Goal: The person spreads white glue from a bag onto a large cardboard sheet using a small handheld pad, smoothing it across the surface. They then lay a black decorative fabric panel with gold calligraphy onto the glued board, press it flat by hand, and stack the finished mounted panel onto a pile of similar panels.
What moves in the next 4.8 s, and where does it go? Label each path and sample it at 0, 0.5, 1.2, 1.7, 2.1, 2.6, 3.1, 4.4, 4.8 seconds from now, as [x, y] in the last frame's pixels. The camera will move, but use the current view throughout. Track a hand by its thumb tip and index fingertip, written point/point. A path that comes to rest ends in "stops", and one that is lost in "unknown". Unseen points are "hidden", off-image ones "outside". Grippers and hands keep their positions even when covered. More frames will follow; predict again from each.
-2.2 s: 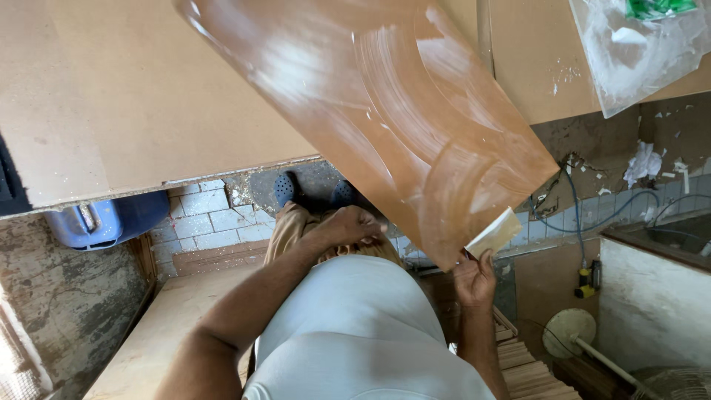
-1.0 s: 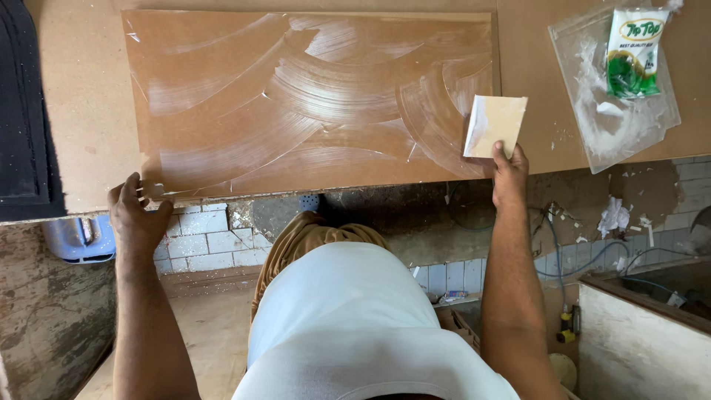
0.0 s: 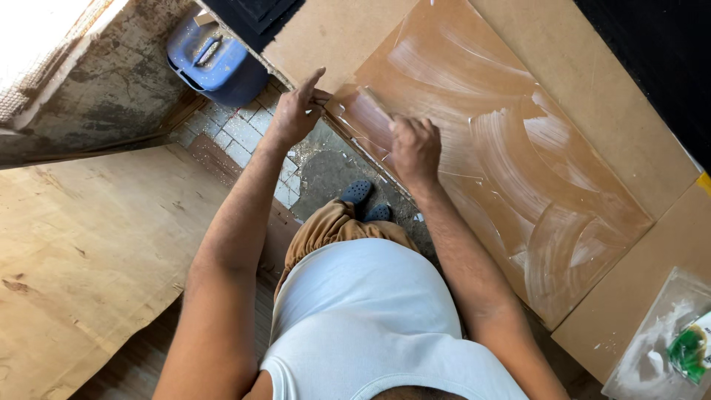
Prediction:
brown glue-coated cardboard sheet: [489, 156] [489, 156] [489, 156] [489, 156] [489, 156] [492, 167] [498, 169] [486, 152] [486, 152]
small tan glue spreader card: [375, 109] [491, 109] [460, 207] [506, 262] [582, 353] [600, 356] stops
black fabric panel with gold calligraphy: [250, 13] [250, 13] [250, 13] [250, 13] [250, 13] [250, 13] [250, 13] outside outside
left hand: [318, 108]/[325, 65] [324, 116]/[330, 81] [328, 119]/[334, 92] [322, 121]/[328, 94] [331, 111]/[332, 76] [339, 123]/[342, 86] [335, 120]/[337, 94] [260, 28]/[255, 11] outside
right hand: [391, 119]/[392, 114] [491, 125]/[496, 123] [472, 229]/[468, 224] [501, 285]/[504, 278] [591, 367]/[587, 367] [560, 330]/[586, 337] [535, 315]/[553, 320] [460, 266]/[453, 279] [444, 245]/[438, 258]

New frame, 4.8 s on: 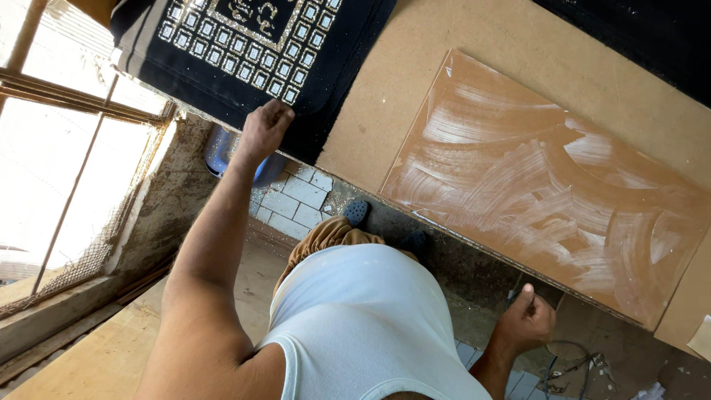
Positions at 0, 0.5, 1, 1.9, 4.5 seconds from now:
black fabric panel with gold calligraphy: [258, 17] [252, 4] [254, 9] [282, 36] outside
left hand: [291, 114]/[287, 116] [287, 113]/[290, 107] [272, 80]/[260, 84] [346, 127]/[321, 140] [394, 224]/[383, 202]
right hand: [529, 286]/[526, 299] [529, 269]/[534, 276] [528, 270]/[532, 277] [499, 247]/[506, 249] outside

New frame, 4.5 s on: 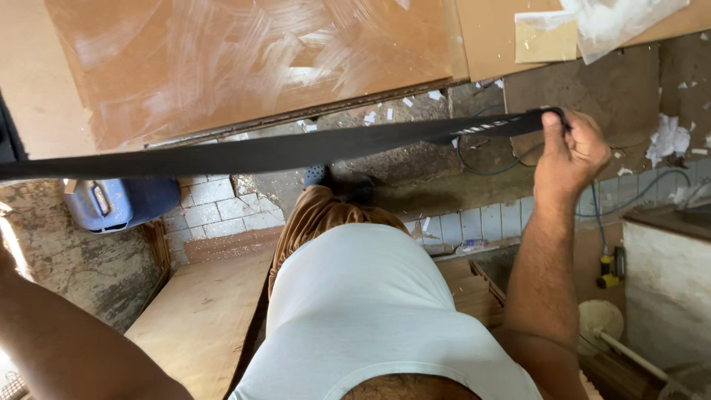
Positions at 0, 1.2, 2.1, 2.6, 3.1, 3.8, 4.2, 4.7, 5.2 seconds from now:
black fabric panel with gold calligraphy: [289, 150] [226, 22] [226, 21] [226, 23] [219, 8] [221, 19] [222, 16] [233, 14] [217, 17]
left hand: [0, 180]/outside outside outside outside outside outside outside outside outside
right hand: [549, 113]/[554, 111] outside outside outside outside outside outside outside outside

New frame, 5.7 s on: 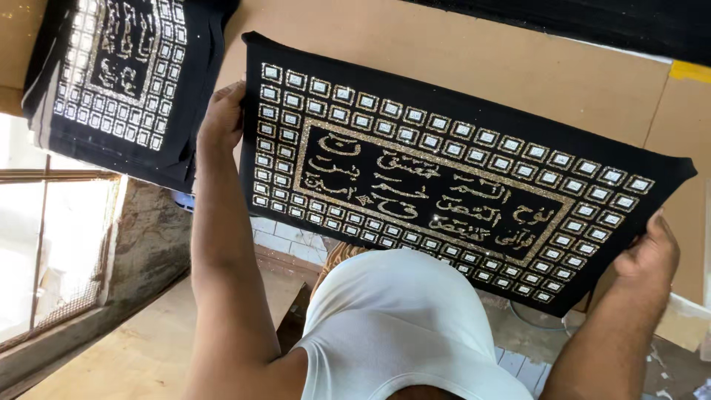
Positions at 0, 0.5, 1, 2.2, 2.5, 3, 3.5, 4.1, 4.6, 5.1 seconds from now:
black fabric panel with gold calligraphy: [428, 194] [416, 191] [418, 191] [413, 194] [416, 194] [414, 194] [415, 192] [420, 195] [426, 194] [415, 195]
left hand: [244, 75]/[260, 79] [258, 84]/[243, 83] [305, 151]/[270, 116] [292, 192]/[258, 157] [298, 158]/[266, 127] [327, 111]/[295, 74] [347, 113]/[313, 76] [354, 180]/[331, 134] [360, 178]/[333, 133] [395, 244]/[388, 193]
right hand: [659, 200]/[647, 189] [646, 205]/[644, 207] [551, 229]/[607, 217] [532, 280]/[585, 264] [555, 247]/[610, 231] [560, 179]/[618, 158] [526, 163]/[593, 144] [526, 195]/[592, 173] [540, 266]/[598, 273] [472, 285]/[512, 253]

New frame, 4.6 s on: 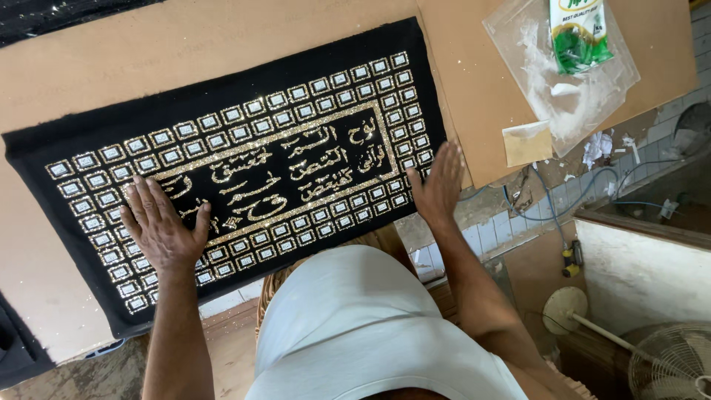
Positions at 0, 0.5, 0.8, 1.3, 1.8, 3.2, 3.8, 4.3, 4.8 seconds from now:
black fabric panel with gold calligraphy: [267, 178] [261, 191] [278, 207] [308, 236] [307, 245] outside outside outside outside
left hand: [205, 202]/[147, 179] [288, 232]/[248, 194] [314, 260]/[275, 218] [311, 279]/[255, 255] [259, 285]/[270, 267] outside outside [297, 11]/[281, 19] [315, 64]/[297, 65]
right hand: [408, 164]/[448, 138] [371, 216]/[382, 169] [371, 239]/[373, 184] [392, 240]/[384, 210] [401, 240]/[385, 209] [418, 212]/[431, 192] [421, 200]/[432, 182] [504, 172]/[521, 179] [518, 160]/[510, 169]

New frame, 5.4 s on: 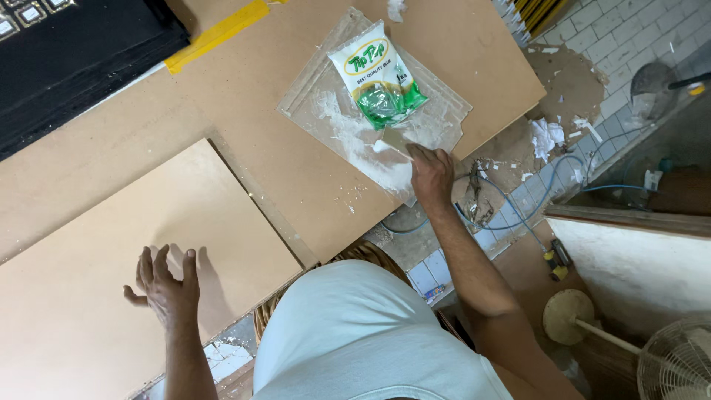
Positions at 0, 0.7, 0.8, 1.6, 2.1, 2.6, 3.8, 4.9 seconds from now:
small tan glue spreader card: [400, 142] [373, 194] [358, 220] [116, 367] [89, 395] outside [252, 293] outside
left hand: [191, 255]/[166, 250] [135, 309]/[118, 315] [91, 332]/[75, 340] outside outside outside outside outside
right hand: [415, 161]/[412, 146] [385, 202]/[381, 197] [373, 223]/[365, 216] [158, 367]/[151, 357] [139, 392]/[125, 383] outside [274, 299]/[275, 285] outside

